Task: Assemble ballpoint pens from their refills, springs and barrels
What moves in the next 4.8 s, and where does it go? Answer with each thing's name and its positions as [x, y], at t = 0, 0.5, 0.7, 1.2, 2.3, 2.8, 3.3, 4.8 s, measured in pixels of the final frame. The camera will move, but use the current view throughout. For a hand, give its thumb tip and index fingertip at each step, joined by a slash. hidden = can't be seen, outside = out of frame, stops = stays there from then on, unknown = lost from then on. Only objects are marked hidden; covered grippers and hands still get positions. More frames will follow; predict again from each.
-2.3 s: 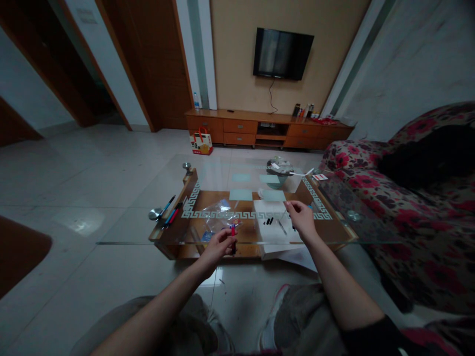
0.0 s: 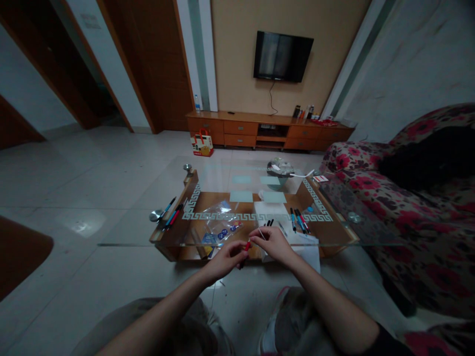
pink and black pen barrel: [244, 254] [243, 253] [244, 251] [243, 252] [245, 256] [244, 254] [246, 257] [244, 269]
white pen refill: [257, 233] [255, 237] [254, 230] [257, 232] [252, 238] [250, 241] [249, 245] [249, 247]
left hand: [249, 253]/[252, 248] [249, 252]/[250, 246] [248, 251]/[249, 244] [248, 251]/[248, 246] [250, 254]/[252, 256] [248, 253]/[250, 255] [249, 255]/[251, 256] [251, 262]/[252, 254]
right hand: [252, 238]/[250, 238] [250, 240]/[247, 241] [254, 232]/[248, 233] [260, 225]/[258, 220] [252, 233]/[253, 233] [250, 238]/[252, 237] [249, 240]/[251, 239] [245, 248]/[251, 251]

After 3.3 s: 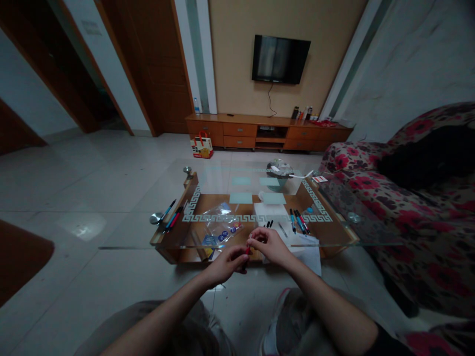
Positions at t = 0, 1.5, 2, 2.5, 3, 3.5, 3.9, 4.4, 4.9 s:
pink and black pen barrel: [246, 258] [244, 270] [243, 265] stops
left hand: [249, 256]/[251, 257] [250, 264]/[251, 255] [247, 253]/[245, 249] stops
right hand: [248, 241]/[250, 240] [245, 249]/[251, 253] [266, 233]/[263, 229] [271, 232]/[271, 218] [262, 234]/[256, 227] [259, 242]/[255, 234] [260, 242]/[255, 233] [259, 242]/[255, 239] [261, 242]/[257, 240]

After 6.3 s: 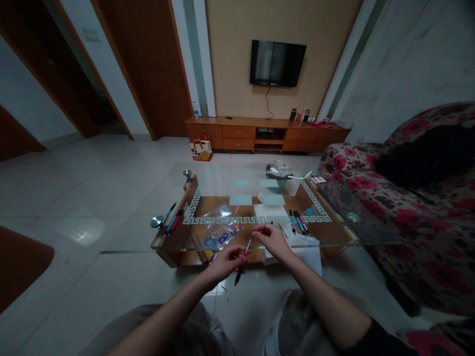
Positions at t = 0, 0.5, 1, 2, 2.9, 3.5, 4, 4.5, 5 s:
small dark pen spring: [252, 234] [251, 237] hidden hidden [265, 224] [264, 228] stops
left hand: [247, 258]/[249, 253] [247, 258]/[249, 254] [248, 258]/[249, 254] [247, 257]/[249, 243] stops
right hand: [254, 233]/[254, 231] [252, 237]/[251, 234] [253, 239]/[251, 233] [249, 243]/[250, 234] [265, 223]/[264, 223] [272, 230]/[270, 219] [265, 235]/[268, 217] [263, 235]/[269, 219] [277, 225]/[281, 213]

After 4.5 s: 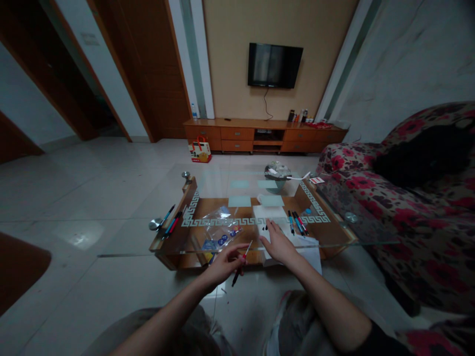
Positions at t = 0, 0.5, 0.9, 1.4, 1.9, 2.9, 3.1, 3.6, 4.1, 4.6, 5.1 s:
pink and black pen barrel: [238, 270] [239, 268] [239, 267] [239, 263] [238, 264] [235, 255] stops
black pen grip section: hidden hidden [263, 225] [256, 229] [252, 243] [245, 249] stops
left hand: [247, 259]/[249, 246] [248, 257]/[249, 244] [247, 256]/[249, 244] [247, 253]/[248, 241] [247, 255]/[248, 245] [242, 254]/[245, 252] stops
right hand: [262, 236]/[268, 220] [276, 226]/[279, 213] [269, 226]/[264, 218] [261, 227]/[256, 222] [256, 240]/[251, 234] [249, 250]/[247, 248] [249, 250]/[248, 251] [250, 250]/[247, 241] [253, 248]/[246, 242] [250, 244]/[246, 242] [254, 251]/[244, 242]

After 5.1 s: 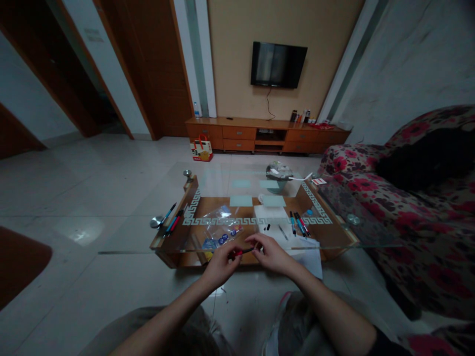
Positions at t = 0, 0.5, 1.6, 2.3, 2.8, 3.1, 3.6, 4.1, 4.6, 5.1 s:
black pen grip section: [247, 250] [247, 251] [247, 252] [247, 251] [247, 244] [248, 246] [247, 247] [248, 247] [247, 242] [243, 233]
right hand: [256, 251]/[246, 242] [252, 249]/[246, 242] [253, 248]/[244, 245] [251, 252]/[253, 255] [252, 244]/[252, 245] [250, 249]/[250, 249] [250, 250]/[249, 249] [249, 250]/[249, 251] [254, 243]/[254, 238] [264, 242]/[266, 223]

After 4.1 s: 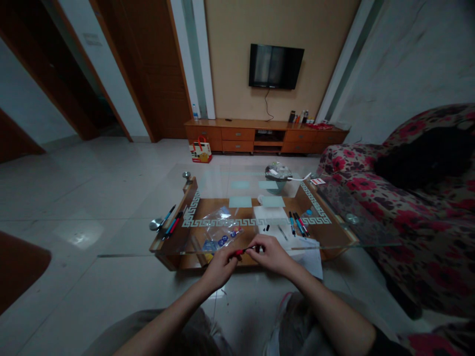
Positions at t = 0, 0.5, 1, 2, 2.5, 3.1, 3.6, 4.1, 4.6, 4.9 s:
black pen grip section: [248, 248] [246, 243] [243, 234] [248, 240] [249, 240] [249, 242] [250, 245] [250, 246] [250, 251] [248, 247]
short black pen tip: [267, 227] [267, 227] [265, 228] [260, 230] [257, 233] [255, 236] [254, 241] hidden hidden hidden
left hand: [236, 258]/[244, 258] [239, 254]/[244, 255] [240, 251]/[243, 253] [241, 255]/[246, 254] [242, 255]/[246, 253] [242, 256]/[247, 250] [243, 257]/[248, 253] [242, 259]/[248, 254] [244, 260]/[249, 252] [242, 257]/[249, 243]
right hand: [249, 251]/[248, 252] [254, 244]/[254, 240] [263, 243]/[265, 224] [263, 228]/[261, 222] [260, 230]/[261, 227] [256, 234]/[258, 231] [253, 242]/[253, 237] [252, 245]/[251, 240] [248, 255]/[249, 251] [248, 258]/[248, 246]

